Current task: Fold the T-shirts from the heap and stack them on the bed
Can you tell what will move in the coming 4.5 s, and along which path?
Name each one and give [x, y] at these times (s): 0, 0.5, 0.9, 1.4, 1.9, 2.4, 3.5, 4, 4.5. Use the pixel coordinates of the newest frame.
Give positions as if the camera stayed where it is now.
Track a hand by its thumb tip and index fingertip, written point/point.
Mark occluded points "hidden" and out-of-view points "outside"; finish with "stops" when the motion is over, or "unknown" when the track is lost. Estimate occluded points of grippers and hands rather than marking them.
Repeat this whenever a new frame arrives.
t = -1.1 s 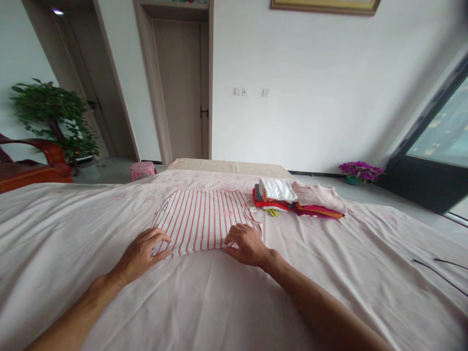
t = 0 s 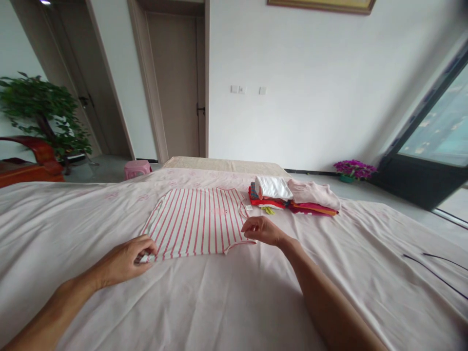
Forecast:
red-and-white striped T-shirt: [197, 223] [198, 223] [199, 212] [200, 212] [199, 212] [200, 225] [203, 227] stops
left hand: [146, 261]/[152, 258] [147, 253]/[151, 254] [159, 215]/[158, 219] [158, 219]/[155, 215] [155, 235]/[166, 230] [138, 248]/[151, 247] [202, 209]/[200, 204] [183, 204]/[181, 197] [175, 200]/[177, 193]
right hand: [245, 235]/[242, 234] [255, 238]/[248, 238] [249, 217]/[246, 218] [245, 214]/[246, 210] [250, 225]/[245, 225] [261, 237]/[254, 239] [222, 215]/[222, 209] [232, 206]/[234, 198] [241, 199]/[239, 201]

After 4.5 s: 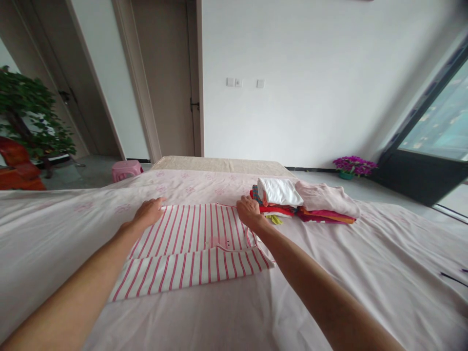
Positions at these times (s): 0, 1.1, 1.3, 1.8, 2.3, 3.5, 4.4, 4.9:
left hand: [163, 210]/[165, 200] [134, 244]/[143, 242] [134, 243]/[142, 242] [171, 235]/[178, 229] [151, 255]/[153, 249] [144, 245]/[147, 247] [150, 249]/[152, 231] [131, 245]/[132, 238]
right hand: [242, 207]/[239, 209] [255, 227]/[248, 227] [259, 229]/[249, 228] [241, 228]/[236, 216] [238, 232]/[237, 234] [216, 239]/[219, 244] [243, 231]/[241, 218] [212, 265]/[207, 245]

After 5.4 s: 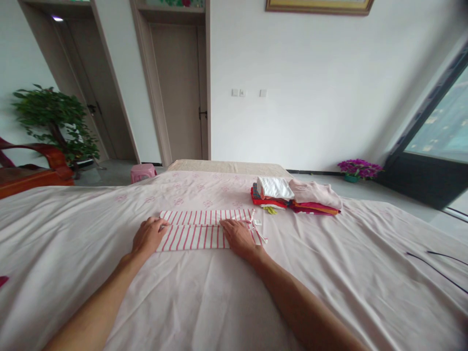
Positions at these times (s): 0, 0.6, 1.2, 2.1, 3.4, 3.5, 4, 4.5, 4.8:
red-and-white striped T-shirt: [205, 230] [205, 230] [202, 231] [219, 231] [233, 228] [229, 229] stops
left hand: [166, 226]/[167, 225] [162, 227]/[147, 229] [166, 228]/[160, 231] [214, 221]/[211, 216] [224, 227]/[225, 220] [224, 225]/[224, 216] [214, 227]/[213, 220] [219, 224]/[217, 225] [227, 218]/[226, 213]
right hand: [224, 230]/[220, 226] [225, 231]/[219, 228] [226, 232]/[220, 228] [220, 227]/[221, 220] [251, 217]/[247, 206] [240, 220]/[236, 207] [241, 224]/[244, 212] [231, 232]/[232, 218] [233, 228]/[231, 219]

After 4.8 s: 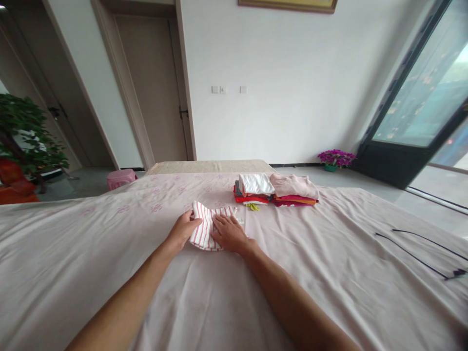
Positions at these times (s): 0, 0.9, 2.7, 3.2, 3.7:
red-and-white striped T-shirt: [208, 228] [228, 221] [256, 178] stops
left hand: [204, 221]/[204, 216] [239, 230]/[235, 216] [178, 230]/[183, 223] stops
right hand: [213, 230]/[211, 221] [240, 213]/[239, 205] [258, 175]/[263, 174] [256, 181]/[262, 178] [261, 198]/[262, 198]

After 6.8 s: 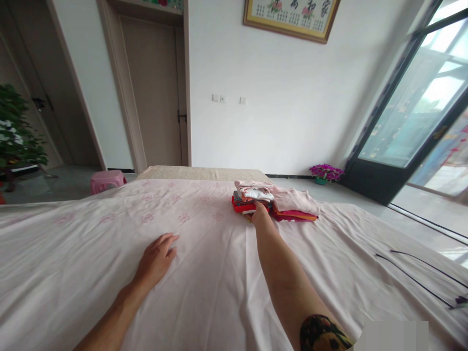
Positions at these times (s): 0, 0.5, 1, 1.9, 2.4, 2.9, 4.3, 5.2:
red-and-white striped T-shirt: hidden [251, 190] [243, 190] [192, 218] [188, 220] [164, 221] [23, 265] [23, 265]
white T-shirt with orange trim: hidden [255, 197] [251, 197] [192, 238] [192, 238] hidden [197, 213] [201, 211]
stack of folded red, blue and white clothes: hidden [250, 208] [251, 215] [190, 253] stops
left hand: [173, 247]/[178, 237] [173, 247]/[178, 235] [240, 201]/[241, 193] [173, 208]/[176, 206] [166, 235]/[167, 225] [122, 228]/[125, 225] [138, 217]/[136, 210] [186, 230]/[184, 215]

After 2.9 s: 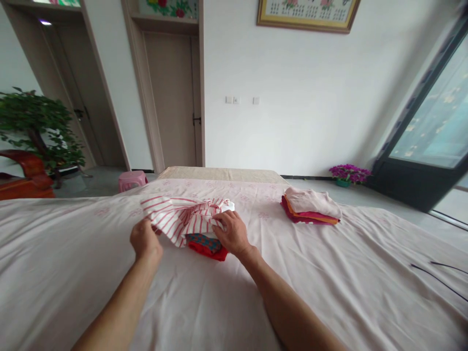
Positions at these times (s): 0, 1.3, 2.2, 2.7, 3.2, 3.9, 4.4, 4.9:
red-and-white striped T-shirt: [186, 216] [84, 244] stops
white T-shirt with orange trim: hidden [214, 211] [220, 209] [224, 213] [209, 249] [205, 258] [148, 242] [90, 225]
left hand: [150, 221]/[153, 219] [164, 212]/[162, 206] [206, 225]/[204, 212] [222, 236]/[222, 217] [186, 213]/[189, 218] [202, 240]/[198, 213] unknown
right hand: [215, 227]/[213, 220] [234, 217]/[226, 217] [233, 202]/[229, 205] [235, 199]/[233, 200] [245, 203]/[244, 205] [221, 215]/[219, 217] [233, 207]/[230, 205] [229, 221]/[221, 214]

